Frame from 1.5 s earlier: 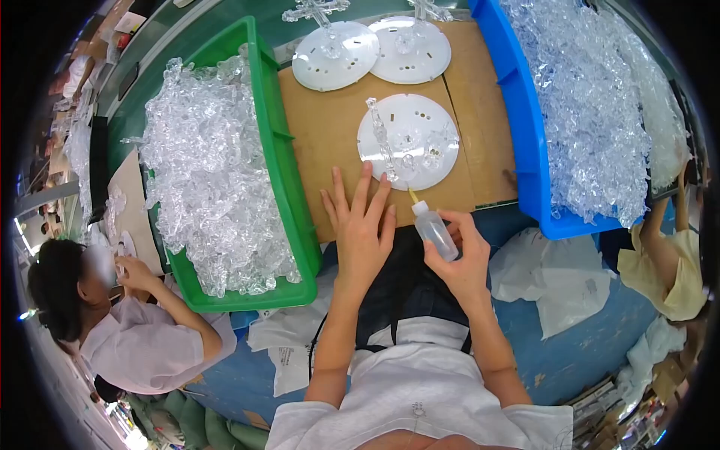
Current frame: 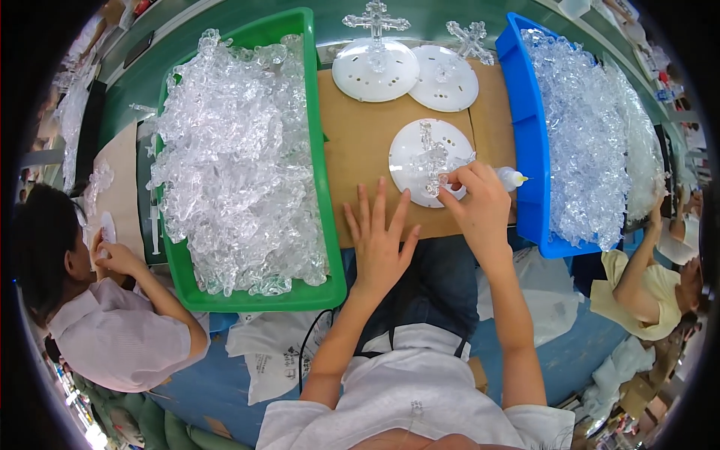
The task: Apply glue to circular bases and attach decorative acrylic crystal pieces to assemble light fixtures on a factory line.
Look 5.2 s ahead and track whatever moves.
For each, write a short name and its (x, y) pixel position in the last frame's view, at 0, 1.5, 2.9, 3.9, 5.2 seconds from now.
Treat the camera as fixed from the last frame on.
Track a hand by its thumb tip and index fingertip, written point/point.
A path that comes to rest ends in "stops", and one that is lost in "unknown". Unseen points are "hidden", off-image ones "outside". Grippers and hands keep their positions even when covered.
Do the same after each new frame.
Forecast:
white round base with crystal cross: (432, 162) outside outside outside hidden
white round base with crystal cross: (376, 70) (376, 70) (409, 168) stops
clear acrylic figurine: hidden hidden (417, 203) (394, 180) (441, 175)
left hand: (416, 228)/(407, 191) (405, 210)/(398, 184) (416, 233)/(403, 201) (406, 225)/(399, 200) (410, 229)/(402, 202)
right hand: (444, 189)/(452, 183) (389, 15)/outside (448, 214)/(429, 202) (399, 185)/(397, 169) (440, 179)/(443, 162)

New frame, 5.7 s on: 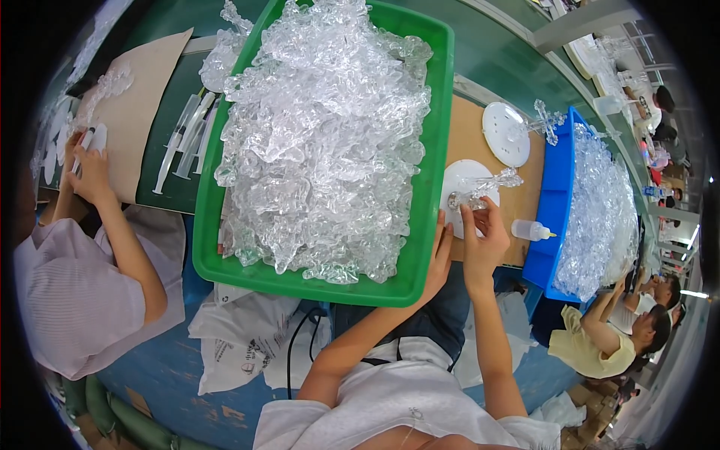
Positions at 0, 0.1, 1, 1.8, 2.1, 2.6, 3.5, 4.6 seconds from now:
white round base with crystal cross: outside outside outside (509, 89) (465, 119) stops
clear acrylic figurine: (465, 201) (464, 198) (445, 191) stops
small clear acrylic crystal: hidden hidden hidden hidden hidden hidden (490, 236) (475, 223)
left hand: (444, 251)/(447, 226) (445, 251)/(447, 226) (452, 248)/(445, 224) (442, 245)/(438, 225) (429, 240)/(430, 220) (430, 237)/(431, 217) (438, 241)/(437, 219) (440, 245)/(441, 218)
right hand: (464, 208)/(477, 196) (462, 206)/(476, 195) (511, 178)/(518, 160) (518, 62)/(517, 58) (514, 101)/(508, 82) (583, 166)/(588, 152) (482, 238)/(493, 225) (468, 222)/(478, 225)

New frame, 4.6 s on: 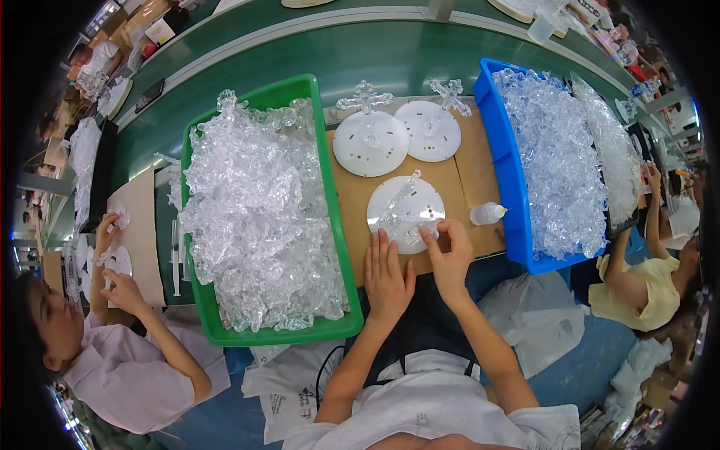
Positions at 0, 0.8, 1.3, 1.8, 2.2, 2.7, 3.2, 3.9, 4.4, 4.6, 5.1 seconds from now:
small glue bottle with yellow nozzle: (486, 214) (485, 211) (460, 265) (455, 272) (454, 267) (466, 267) (464, 269) (458, 268) (461, 272) (453, 268) (452, 268)
white round base with crystal cross: (406, 214) (408, 214) (424, 206) (424, 208) (423, 206) (432, 203) (435, 204) (431, 203) stops
small clear acrylic crystal: (429, 231) (439, 217) stops
left hand: (409, 262)/(394, 239) (410, 262)/(408, 233) (426, 256)/(426, 225) (424, 257)/(424, 226) (420, 259)/(418, 227) (443, 274)/(431, 244) (441, 265)/(440, 230) (437, 247)/(441, 223) (433, 255)/(440, 229) (404, 253)/(405, 225) (401, 243)/(400, 214)
right hand: (424, 231)/(436, 230) (465, 218)/(492, 205) (447, 273)/(461, 261) (443, 278)/(456, 267) (443, 275)/(456, 263) (453, 274)/(466, 263) (451, 276)/(465, 265) (445, 276)/(460, 266) (448, 277)/(462, 267) (445, 275)/(456, 266) (443, 275)/(454, 267)

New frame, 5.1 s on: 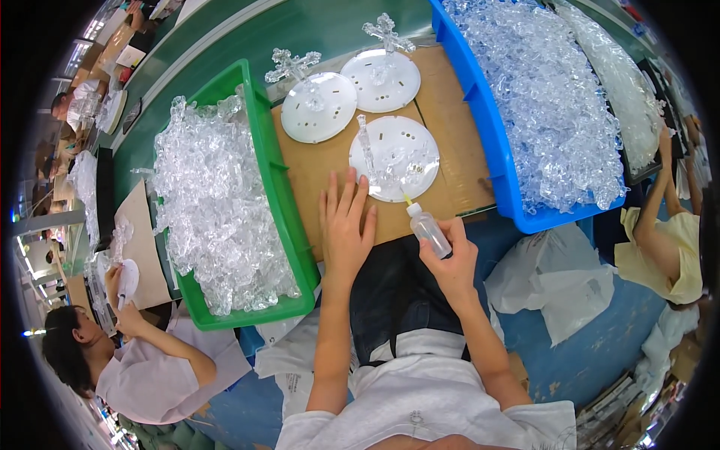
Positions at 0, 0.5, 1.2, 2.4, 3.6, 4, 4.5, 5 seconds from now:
small glue bottle with yellow nozzle: (429, 231) (440, 232) (426, 242) (460, 151) (456, 135) stops
white round base with crystal cross: (394, 159) (394, 163) (393, 166) (388, 167) outside outside stops
white round base with crystal cross: hidden hidden hidden (148, 122) (148, 122) (148, 122) (169, 45) (339, 199)
left hand: (372, 208)/(364, 177) (384, 209)/(378, 194) (389, 211)/(381, 198) (389, 211)/(382, 199) (387, 210)/(378, 189) (384, 214)/(375, 193) (389, 214)/(379, 195) (400, 233)/(377, 207)
right hand: (422, 239)/(436, 229) (434, 240)/(447, 229) (421, 249)/(433, 239) (448, 165)/(475, 144) outside (228, 45)/(237, 20) outside (404, 147)/(388, 135)

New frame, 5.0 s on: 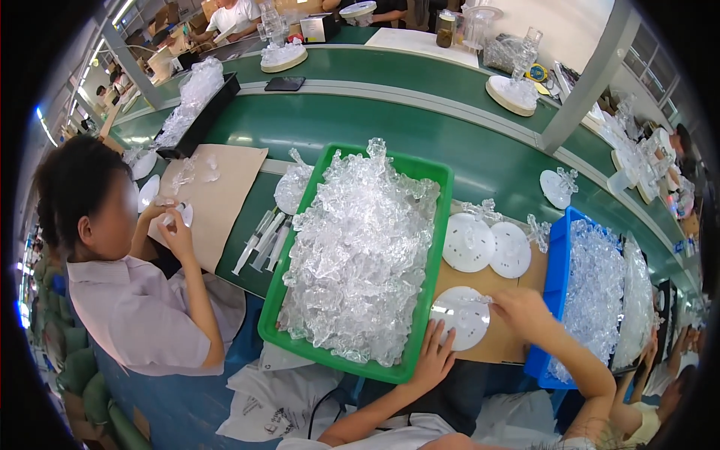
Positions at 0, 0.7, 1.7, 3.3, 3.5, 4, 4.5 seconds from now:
white round base with crystal cross: (459, 318) (465, 318) (468, 317) (473, 319) stops
clear acrylic figurine: hidden (452, 172) (468, 313) (474, 322) (484, 327) (471, 322) (474, 324)
left hand: (455, 353)/(453, 329) (461, 353)/(462, 331) (455, 348)/(454, 325) (456, 361)/(461, 344) stops
right hand: (507, 307)/(503, 295) (451, 181)/(457, 166) (470, 325)/(470, 311) (475, 332)/(486, 313) (481, 336)/(494, 318) (471, 328)/(483, 318) (479, 329)/(488, 320)

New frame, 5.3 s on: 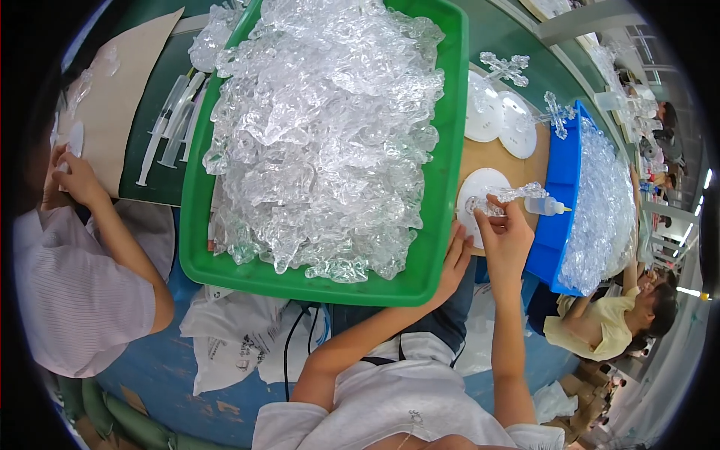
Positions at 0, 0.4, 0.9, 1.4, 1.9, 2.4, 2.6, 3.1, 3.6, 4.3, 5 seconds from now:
small glue bottle with yellow nozzle: (543, 205) (543, 205) (543, 205) (543, 205) (543, 205) (543, 205) (543, 205) (537, 201) (499, 263) (491, 266) (493, 269)
white round base with crystal cross: (485, 207) (484, 205) (477, 194) (471, 188) (474, 191) (474, 192) (476, 192) (477, 192) (484, 193) (482, 193) (493, 199)
clear acrylic figurine: (484, 207) (485, 207) (471, 183) stops
small clear acrylic crystal: hidden hidden (602, 225) (599, 208) (489, 224) (481, 219) (479, 217) (489, 216) stops
left hand: (458, 261)/(468, 238) (464, 256)/(474, 232) (469, 253)/(470, 213) (457, 241)/(466, 208) (457, 247)/(456, 212) (458, 249)/(459, 213) (458, 250)/(469, 213) (457, 248)/(470, 213) (460, 247)/(480, 217) (458, 246)/(479, 216) (469, 259)/(478, 231)
right hand: (479, 214)/(491, 206) (477, 210)/(489, 202) (598, 218)/(601, 209) (593, 214)/(600, 205) (489, 234)/(496, 219) (480, 228)/(488, 214) (481, 227)/(485, 213) (514, 205)/(539, 203) (478, 261)/(490, 259) (470, 262)/(481, 260) (474, 265)/(485, 261)

